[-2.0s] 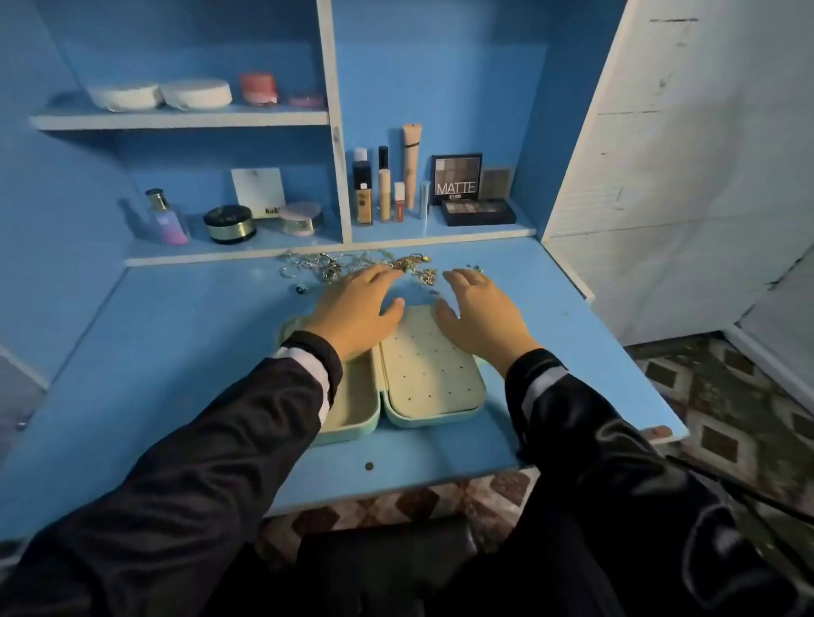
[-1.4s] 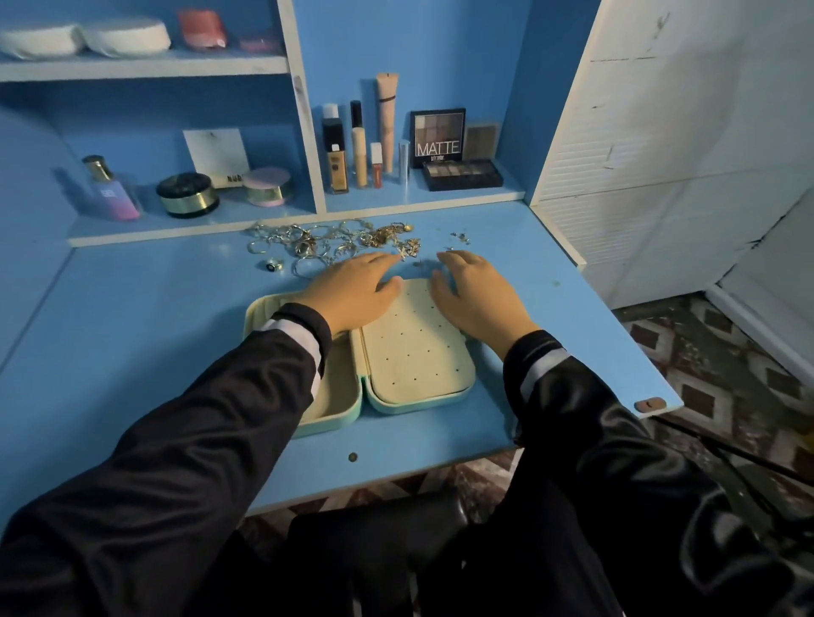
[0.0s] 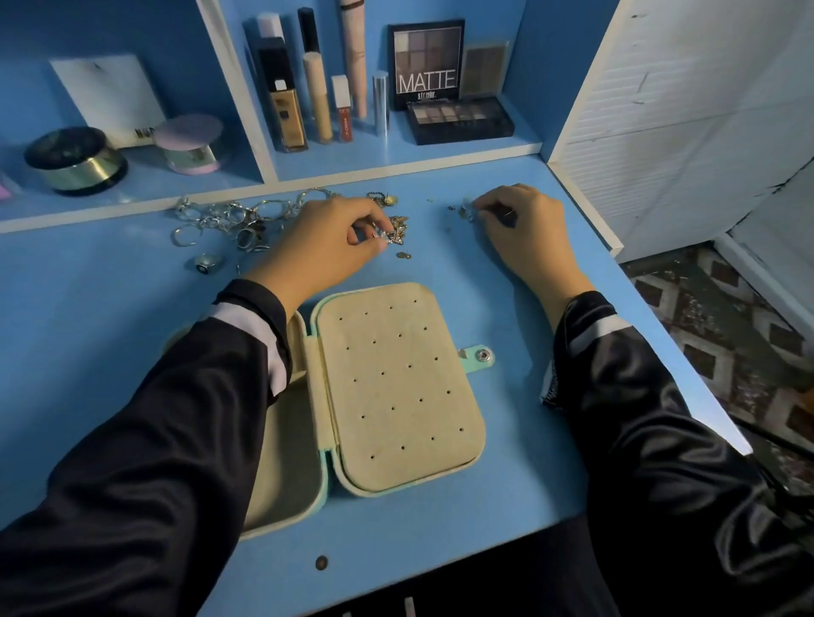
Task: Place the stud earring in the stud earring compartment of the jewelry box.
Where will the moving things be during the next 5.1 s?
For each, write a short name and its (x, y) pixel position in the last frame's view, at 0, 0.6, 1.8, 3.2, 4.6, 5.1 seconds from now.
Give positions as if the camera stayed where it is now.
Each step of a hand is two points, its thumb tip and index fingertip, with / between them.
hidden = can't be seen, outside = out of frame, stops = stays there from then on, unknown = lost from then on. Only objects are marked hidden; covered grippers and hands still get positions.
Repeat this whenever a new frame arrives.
silver starfish earring: (383, 235) (388, 233) (389, 230) (403, 286) stops
left hand: (383, 239)/(391, 232) (388, 236)/(392, 228) (383, 234)/(388, 227) (392, 281)/(401, 276) (389, 278)/(402, 273) (390, 269)/(402, 266)
right hand: (487, 212)/(478, 207) (482, 219)/(475, 216) (476, 231)/(469, 235) (446, 276)/(439, 276) (440, 268)/(437, 266) (439, 270)/(432, 265)

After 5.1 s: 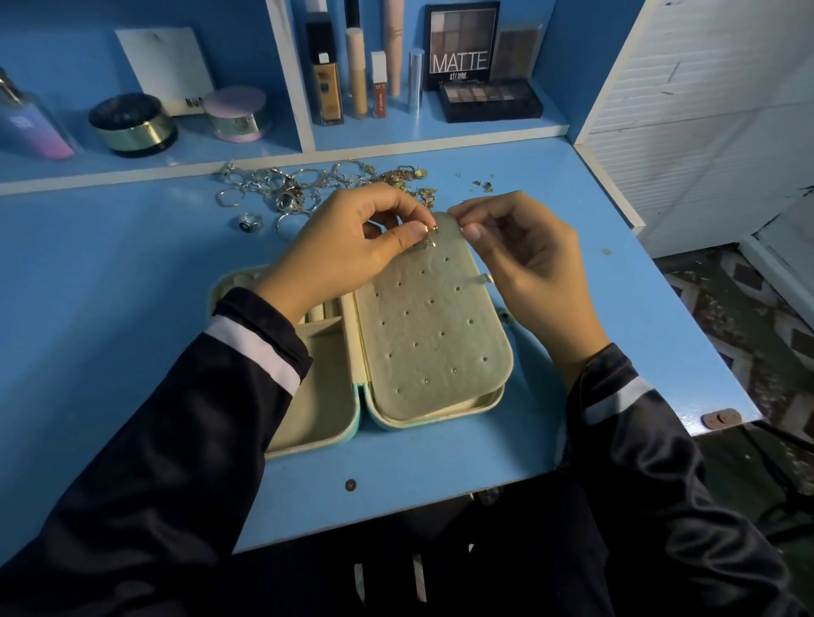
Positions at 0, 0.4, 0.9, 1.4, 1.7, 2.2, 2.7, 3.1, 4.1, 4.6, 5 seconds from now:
beige perforated earring panel: (432, 321) (433, 321) (433, 321) (433, 320) (434, 317) (427, 312) (401, 300) (381, 301) stops
silver starfish earring: (431, 238) (435, 228) (428, 236) (434, 231) (435, 227) (428, 214) (379, 202) (348, 203) (345, 209) stops
left hand: (423, 228)/(435, 223) (428, 217)/(438, 209) (419, 226)/(430, 226) (424, 221)/(433, 216) (424, 217)/(432, 211) (419, 212)/(429, 187) (367, 197)/(379, 165) (338, 200)/(340, 172) (333, 199)/(333, 172) stops
right hand: (468, 230)/(462, 224) (470, 228)/(463, 225) (468, 230)/(462, 224) (469, 229)/(463, 223) (468, 229)/(461, 221) (474, 212)/(470, 214) (426, 205)/(431, 195) (378, 195)/(383, 182) (365, 209)/(358, 196) (359, 207)/(351, 192) (357, 207)/(353, 195)

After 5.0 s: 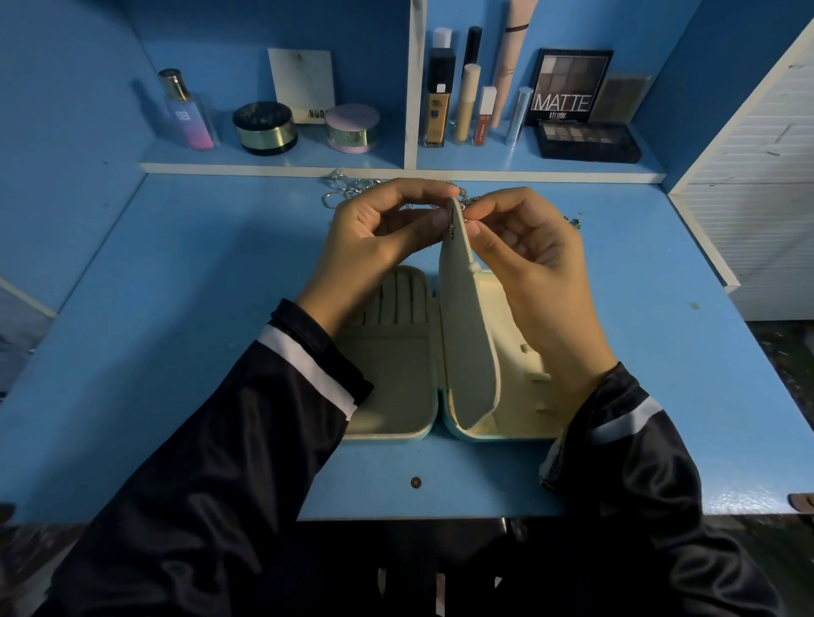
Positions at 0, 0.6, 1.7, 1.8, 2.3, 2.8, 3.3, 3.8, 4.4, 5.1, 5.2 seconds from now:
beige perforated earring panel: (468, 317) (468, 317) (466, 317) (467, 317) (485, 326) (516, 342) (511, 358) stops
silver starfish earring: (450, 226) (451, 225) (450, 225) (449, 223) (477, 226) (526, 250) (531, 286) (535, 279) stops
left hand: (445, 216)/(448, 192) (443, 220)/(449, 196) (442, 218)/(446, 194) (438, 218)/(447, 193) (466, 222)/(478, 191) (511, 256)/(525, 217) (519, 282)/(531, 260) (517, 250)/(525, 249) (509, 223)/(519, 220) (547, 214)/(552, 213) (558, 214)/(563, 213)
right hand: (467, 227)/(466, 215) (463, 227)/(457, 217) (465, 229)/(460, 216) (468, 229)/(463, 213) (503, 222)/(491, 196) (561, 262)/(542, 234) (552, 302)/(543, 279) (567, 282)/(560, 269) (584, 241)/(578, 233) (601, 221)/(594, 217) (602, 216)/(593, 211)

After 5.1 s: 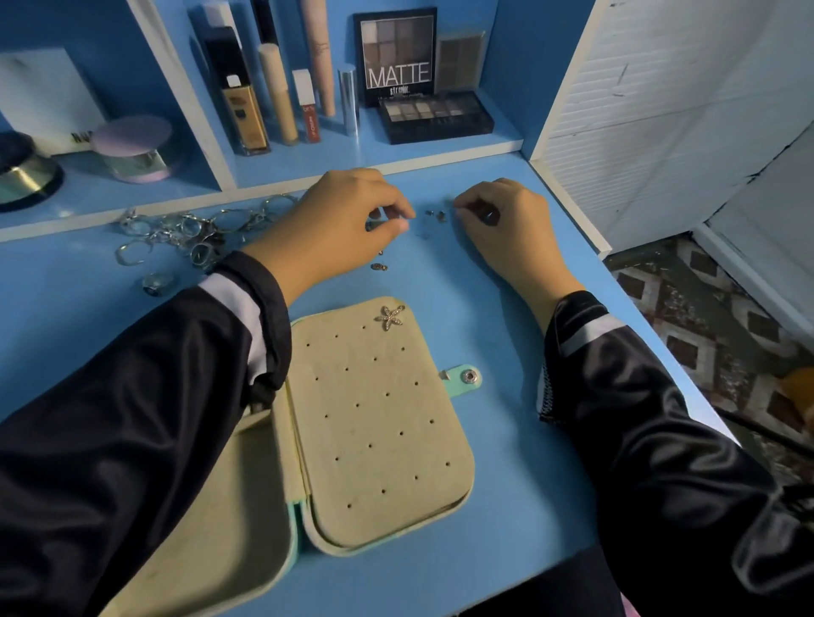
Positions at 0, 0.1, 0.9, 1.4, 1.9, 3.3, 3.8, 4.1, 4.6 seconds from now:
tiny silver stud earring: (426, 235) (426, 235) (430, 236) hidden hidden (391, 343) (402, 342) (401, 339) (400, 335)
left hand: (402, 217)/(409, 213) (415, 214)/(421, 211) (424, 231)/(431, 232) (405, 219)/(411, 218) (375, 228)/(383, 216) (381, 345)/(391, 335) (392, 346)/(403, 337) (391, 341)/(403, 331) (388, 340)/(399, 332)
right hand: (466, 209)/(459, 205) (467, 202)/(457, 198) (458, 203)/(445, 201) (465, 200)/(458, 202) (452, 232)/(449, 240) (421, 327)/(424, 330) stops

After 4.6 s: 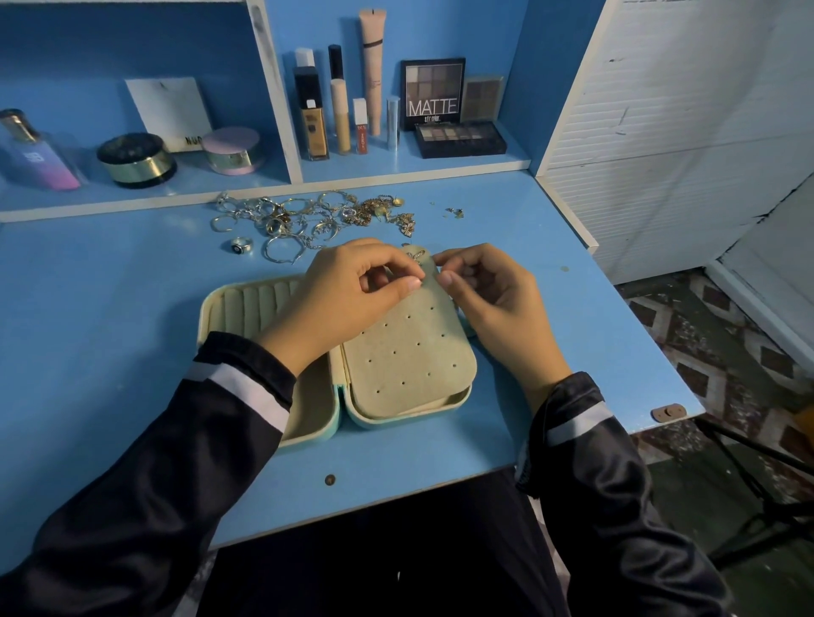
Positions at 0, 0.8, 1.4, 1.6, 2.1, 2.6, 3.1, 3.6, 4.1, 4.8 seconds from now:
beige perforated earring panel: (408, 336) (404, 331) (386, 320) (373, 318) (352, 317) stops
left hand: (413, 283)/(422, 276) (406, 264)/(412, 238) (372, 249)/(388, 205) (355, 249)/(367, 206) (331, 247)/(332, 204) (331, 248)/(331, 202) (329, 249)/(328, 202) stops
right hand: (442, 273)/(444, 276) (441, 263)/(441, 263) (418, 245)/(418, 245) (406, 241)/(410, 244) (362, 241)/(358, 226) (361, 250)/(359, 239) (360, 253)/(356, 239) (358, 251)/(351, 241) (355, 246)/(349, 240) (353, 245)/(348, 243)

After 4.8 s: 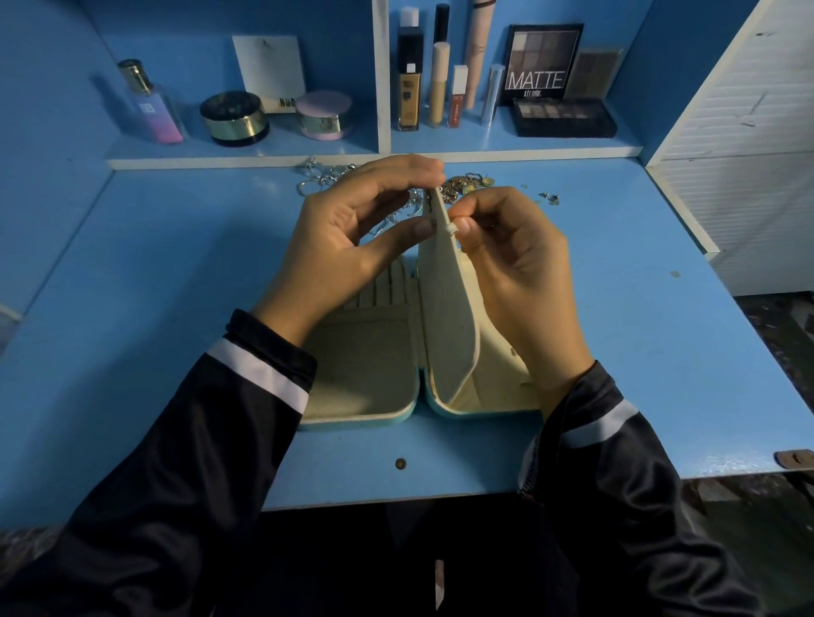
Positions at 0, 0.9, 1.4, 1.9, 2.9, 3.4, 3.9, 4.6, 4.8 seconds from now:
beige perforated earring panel: (448, 298) (445, 298) (445, 298) (445, 299) (446, 299) (448, 297) (465, 297) (492, 318) (490, 326)
left hand: (428, 224)/(431, 168) (427, 221)/(430, 166) (426, 222)/(429, 166) (427, 222)/(426, 165) (424, 224)/(423, 163) (432, 223)/(436, 164) (456, 231)/(454, 162) (501, 256)/(517, 214) (507, 265)/(522, 228)
right hand: (455, 222)/(451, 218) (450, 224)/(448, 220) (447, 223)/(445, 219) (444, 223)/(443, 219) (445, 226)/(442, 220) (466, 218)/(459, 205) (493, 212)/(483, 180) (544, 267)/(532, 238) (542, 277)/(529, 252)

